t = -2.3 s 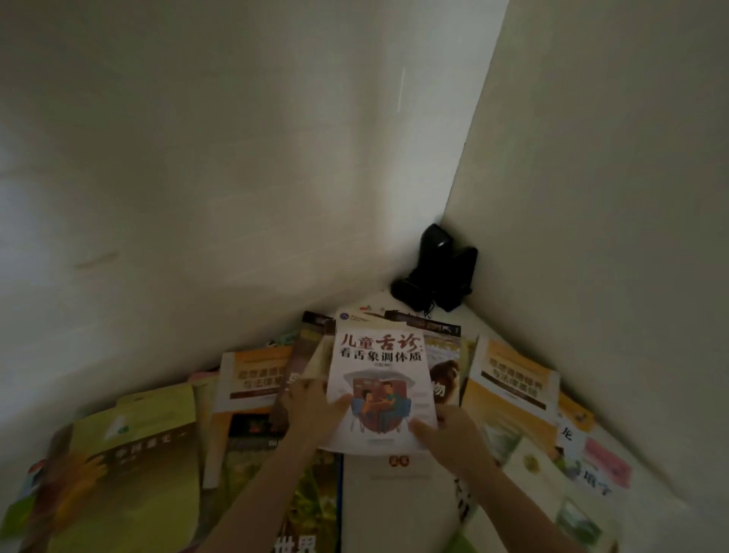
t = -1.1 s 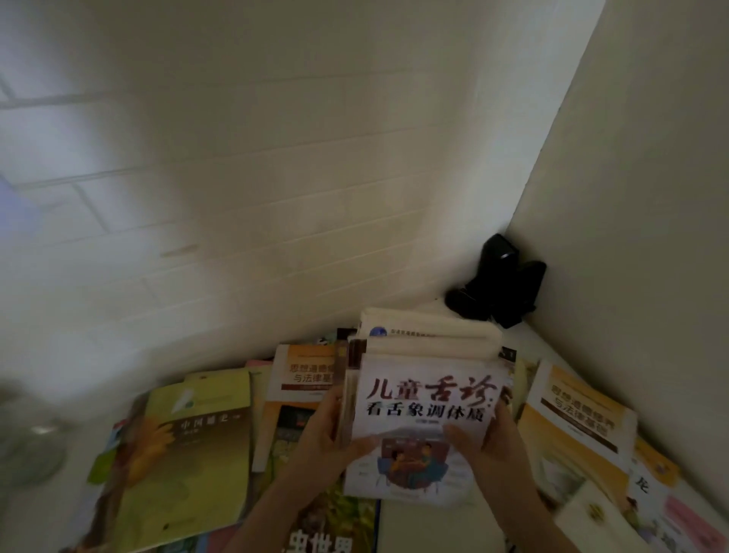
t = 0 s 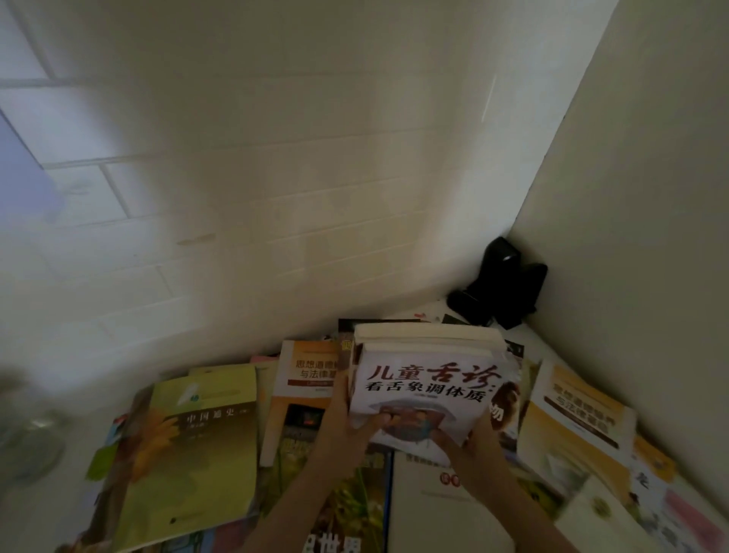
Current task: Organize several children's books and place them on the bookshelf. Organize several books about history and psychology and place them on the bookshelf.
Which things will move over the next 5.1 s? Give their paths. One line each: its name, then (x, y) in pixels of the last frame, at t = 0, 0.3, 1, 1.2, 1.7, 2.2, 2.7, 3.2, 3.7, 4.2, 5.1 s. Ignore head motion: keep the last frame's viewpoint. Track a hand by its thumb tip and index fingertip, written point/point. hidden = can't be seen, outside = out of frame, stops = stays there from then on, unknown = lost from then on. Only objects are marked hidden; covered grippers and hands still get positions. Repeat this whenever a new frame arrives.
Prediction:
book stack with white tongue-diagnosis cover: (421, 397) (420, 391) outside hidden hidden hidden hidden hidden hidden hidden hidden
left hand: (384, 414)/(366, 365) (379, 415)/(359, 364) outside unknown
right hand: (433, 431)/(458, 380) (430, 429)/(454, 380) outside unknown

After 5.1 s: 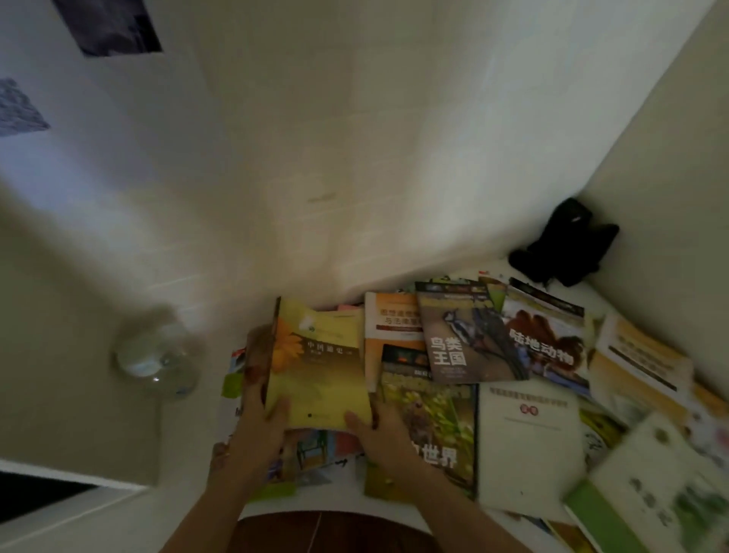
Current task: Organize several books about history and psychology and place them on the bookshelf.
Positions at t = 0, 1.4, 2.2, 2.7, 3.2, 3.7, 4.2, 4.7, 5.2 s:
yellow-green Chinese history book: (319, 367) (372, 379) (448, 339) (508, 300) (569, 340) (573, 311) (575, 365) (564, 363) (541, 449)
brown bird kingdom book: (467, 333) (448, 345) hidden hidden hidden hidden hidden hidden hidden
land animals book with camel cover: (544, 336) (544, 336) (544, 336) (544, 336) (554, 293) (564, 247) hidden hidden hidden
left hand: (289, 393)/(271, 364) (339, 398)/(312, 362) (423, 340)/(388, 327) (484, 305)/(479, 281) (539, 339)/(511, 317) (524, 332)/(499, 280) (533, 360)/(505, 314) (528, 370)/(520, 344) (503, 436)/(507, 419)
right hand: (347, 408)/(352, 400) (401, 400)/(393, 414) (481, 363)/(474, 359) (489, 329)/(485, 323) (581, 357)/(580, 363) (578, 332)/(588, 318) (569, 384)/(588, 360) (579, 383)/(588, 371) (560, 463)/(565, 446)

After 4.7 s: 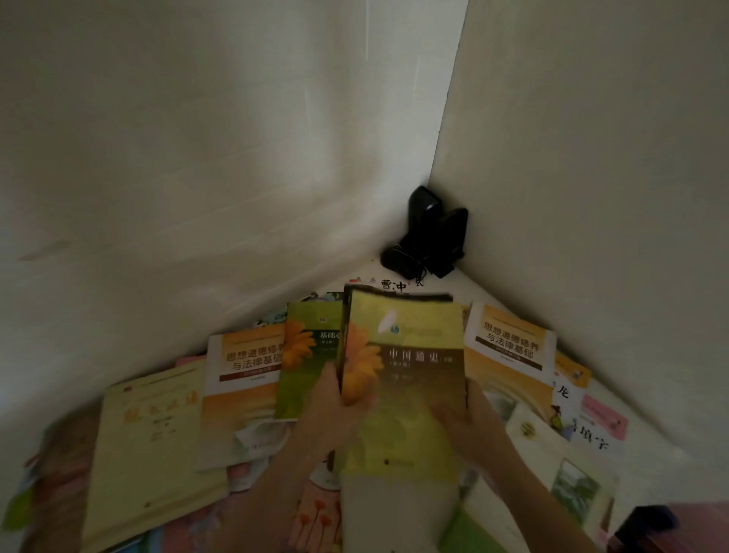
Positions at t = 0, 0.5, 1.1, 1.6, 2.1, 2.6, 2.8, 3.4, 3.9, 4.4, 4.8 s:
yellow-green Chinese history book: (402, 385) (399, 485) (370, 430) (535, 533) (530, 533) (418, 406) (331, 362) (338, 354) hidden hidden hidden
left hand: (375, 398)/(363, 369) (359, 483)/(361, 461) (347, 427)/(343, 392) (524, 510)/(514, 471) (522, 541)/(508, 498) (387, 422)/(368, 369) (296, 387)/(277, 349) (298, 376)/(268, 331) unknown
right hand: (431, 397)/(442, 379) (430, 491)/(438, 466) (404, 444)/(418, 423) outside outside (427, 449)/(460, 401) (362, 390)/(379, 344) (349, 386)/(360, 339) outside unknown

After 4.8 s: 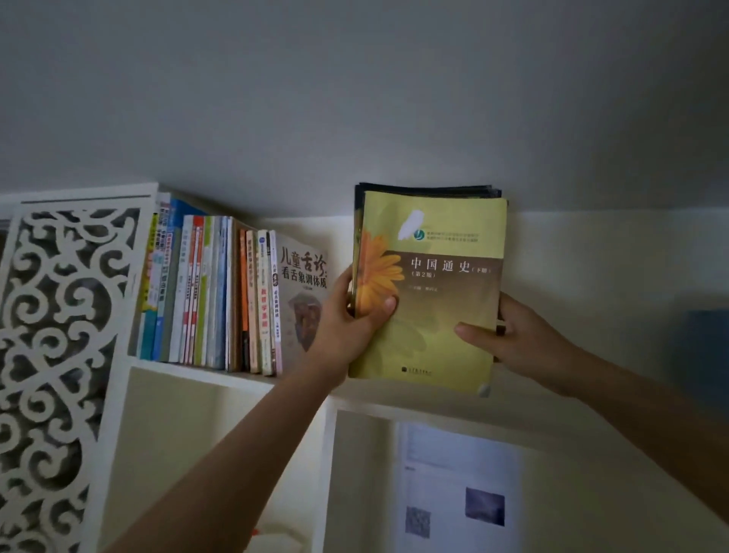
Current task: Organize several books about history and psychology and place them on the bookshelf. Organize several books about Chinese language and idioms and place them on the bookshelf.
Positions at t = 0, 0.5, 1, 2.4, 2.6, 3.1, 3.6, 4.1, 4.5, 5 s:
yellow-green Chinese history book: (428, 291) (422, 315) (363, 309) (324, 308) (324, 306) (326, 312) hidden hidden hidden hidden
white and green Journey to the West book: hidden hidden (310, 263) (282, 272) (279, 274) (279, 277) hidden hidden hidden hidden
left hand: (394, 302)/(368, 266) (394, 327)/(369, 288) (331, 328)/(309, 282) (303, 362)/(298, 290) (305, 365)/(300, 291) (305, 355)/(309, 299) outside outside outside outside
right hand: (458, 326)/(454, 295) (454, 380)/(451, 319) (375, 350)/(367, 324) (297, 379)/(313, 295) (296, 376)/(314, 295) (311, 383)/(317, 344) outside unknown

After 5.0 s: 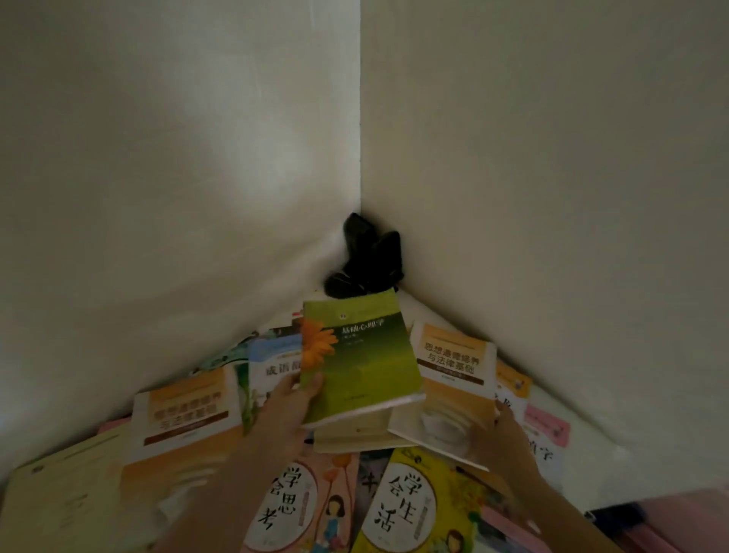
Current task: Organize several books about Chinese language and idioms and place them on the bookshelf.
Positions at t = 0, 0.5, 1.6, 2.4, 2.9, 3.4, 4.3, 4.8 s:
green psychology book: (359, 356) (360, 387) hidden (387, 458) (268, 390) (277, 427) hidden hidden
orange and white ethics textbook: (450, 390) (461, 353) (379, 399) outside (314, 425) (324, 425) (316, 496) hidden
orange and white ethics textbook: (182, 450) (182, 450) (182, 450) (182, 450) (182, 450) (195, 448) (305, 397) (323, 420)
cream Modern Chinese textbook: (59, 502) (59, 502) (59, 502) (59, 502) (59, 502) (59, 502) (59, 502) (83, 525)
left hand: (321, 373)/(319, 373) (330, 408)/(321, 393) (363, 409)/(349, 396) (402, 547)/(363, 487) (297, 433)/(276, 413) (165, 457)/(137, 446) (256, 429)/(245, 418) (84, 549)/outside
right hand: (472, 425)/(489, 405) (500, 360)/(505, 348) (397, 412)/(411, 415) outside (327, 440)/(360, 426) (342, 441)/(356, 433) (376, 379)/(339, 398) (336, 435)/(355, 396)

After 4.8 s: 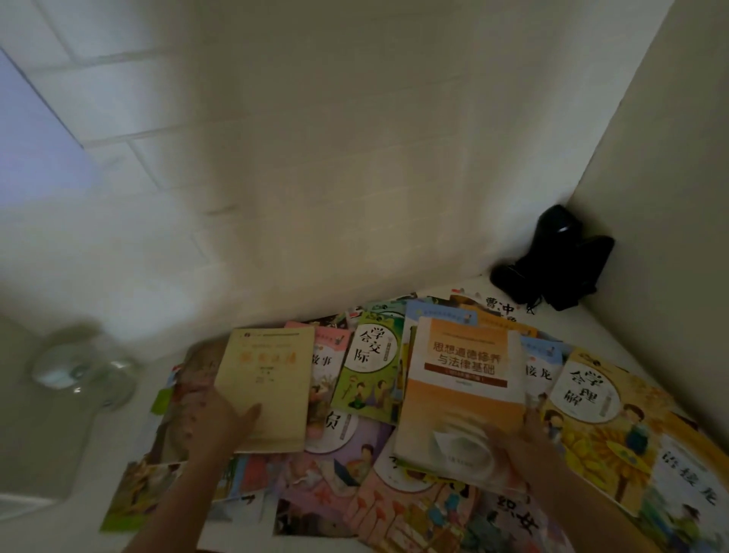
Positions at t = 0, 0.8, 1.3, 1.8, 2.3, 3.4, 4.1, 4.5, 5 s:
orange and white ethics textbook: (464, 401) (483, 452) hidden hidden hidden hidden hidden hidden hidden
cream Modern Chinese textbook: (264, 388) (424, 359) (454, 392) (476, 429) (337, 360) (148, 366) hidden hidden hidden
left hand: (264, 405)/(213, 390) (382, 377)/(372, 367) (435, 413)/(411, 365) (460, 430)/(421, 381) (309, 379)/(291, 331) (100, 402)/(59, 356) unknown
right hand: (481, 421)/(506, 394) (523, 388)/(496, 394) (480, 393)/(491, 402) (492, 450)/(517, 417) (361, 383)/(379, 329) (172, 390)/(193, 335) unknown

